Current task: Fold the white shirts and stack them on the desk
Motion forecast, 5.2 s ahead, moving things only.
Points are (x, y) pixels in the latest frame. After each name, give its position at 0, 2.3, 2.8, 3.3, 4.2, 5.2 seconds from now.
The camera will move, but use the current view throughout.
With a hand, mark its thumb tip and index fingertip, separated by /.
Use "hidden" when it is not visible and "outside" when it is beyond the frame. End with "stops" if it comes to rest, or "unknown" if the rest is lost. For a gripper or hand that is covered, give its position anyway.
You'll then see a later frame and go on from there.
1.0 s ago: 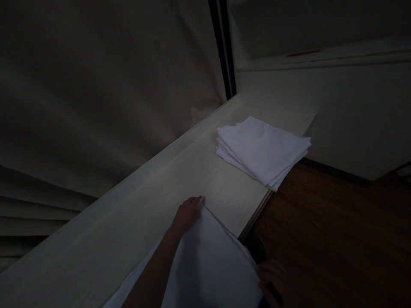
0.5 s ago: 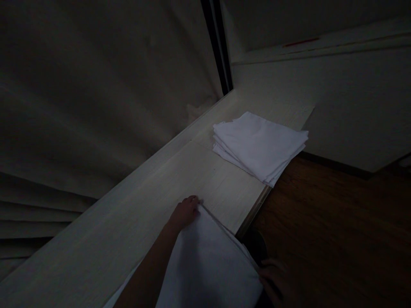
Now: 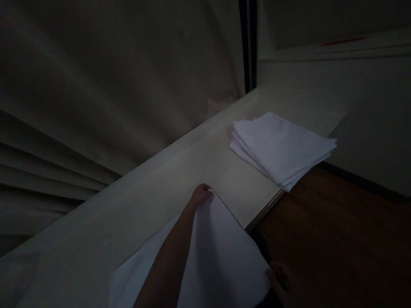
white shirt: (209, 261) outside (172, 261) (173, 264) (170, 269) (171, 260)
right hand: (266, 269)/(265, 266) (195, 206)/(203, 187) (209, 185)/(212, 182) (235, 230)/(245, 233) (230, 231)/(240, 238) (177, 201)/(180, 199)

